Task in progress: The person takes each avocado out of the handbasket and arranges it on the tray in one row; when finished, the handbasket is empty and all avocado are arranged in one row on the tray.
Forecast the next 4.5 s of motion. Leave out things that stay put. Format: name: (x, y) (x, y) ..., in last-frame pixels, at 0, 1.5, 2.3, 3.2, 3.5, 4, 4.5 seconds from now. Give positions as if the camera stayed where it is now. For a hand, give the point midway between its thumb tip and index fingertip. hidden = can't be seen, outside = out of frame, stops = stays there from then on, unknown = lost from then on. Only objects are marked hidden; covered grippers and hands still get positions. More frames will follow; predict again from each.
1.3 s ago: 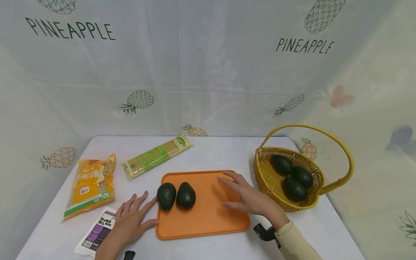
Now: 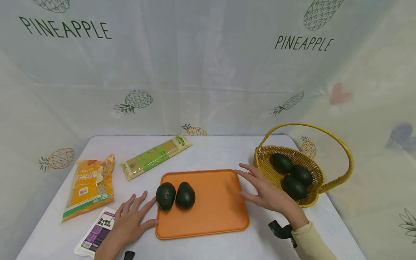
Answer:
right hand: (238, 186) (266, 173) (279, 180) (291, 190) (287, 192) (285, 190) (286, 184)

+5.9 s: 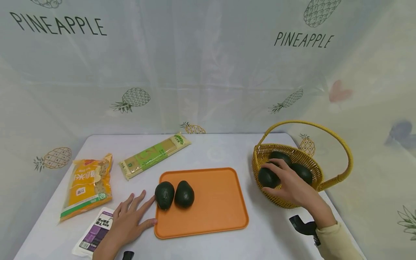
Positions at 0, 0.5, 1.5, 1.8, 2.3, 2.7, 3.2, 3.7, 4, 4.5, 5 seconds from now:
dark green avocado: (269, 177) (251, 174) (232, 175) (227, 177) (219, 181) (212, 186) (206, 190) (203, 193) stops
right hand: (265, 180) (247, 178) (227, 182) (221, 183) (214, 187) (207, 193) (201, 197) (198, 201) stops

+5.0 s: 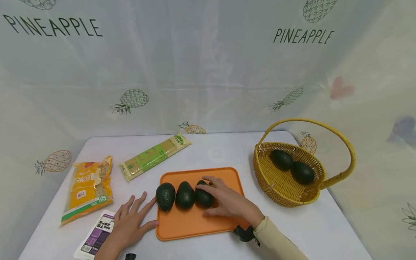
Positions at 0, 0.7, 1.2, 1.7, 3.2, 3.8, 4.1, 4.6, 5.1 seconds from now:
right hand: (199, 203) (217, 194) (226, 191) (233, 187) (266, 174) (276, 165) (278, 163) (281, 161) (282, 162)

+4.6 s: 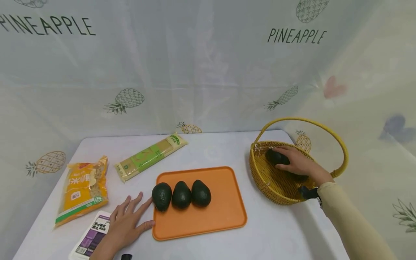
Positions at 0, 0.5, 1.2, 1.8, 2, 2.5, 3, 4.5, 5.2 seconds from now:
dark green avocado: (278, 158) (278, 158) (275, 161) (275, 162) (277, 161) (278, 160) (272, 160) (244, 176) (231, 182)
right hand: (277, 160) (277, 160) (274, 161) (274, 161) (277, 160) (276, 159) (271, 161) (243, 181) (229, 187)

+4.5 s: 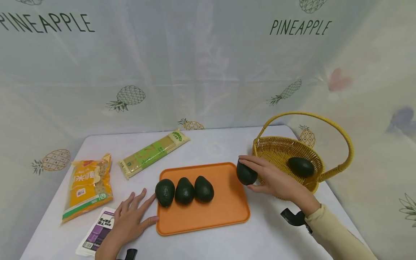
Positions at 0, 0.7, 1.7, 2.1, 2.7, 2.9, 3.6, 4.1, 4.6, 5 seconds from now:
dark green avocado: (247, 173) (234, 178) (222, 187) stops
right hand: (246, 177) (232, 184) (220, 193) (219, 192) (227, 189) (233, 187) (260, 175) (274, 170) (288, 166) (291, 165)

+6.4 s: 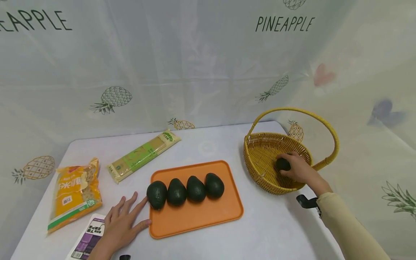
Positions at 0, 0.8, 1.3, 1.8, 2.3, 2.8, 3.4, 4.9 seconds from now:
dark green avocado: (285, 165) (276, 159) (272, 160) (261, 163) (259, 163) (258, 164) (256, 164) (234, 180)
right hand: (281, 166) (271, 163) (267, 166) (258, 170) (255, 171) (255, 172) (253, 172) (233, 190)

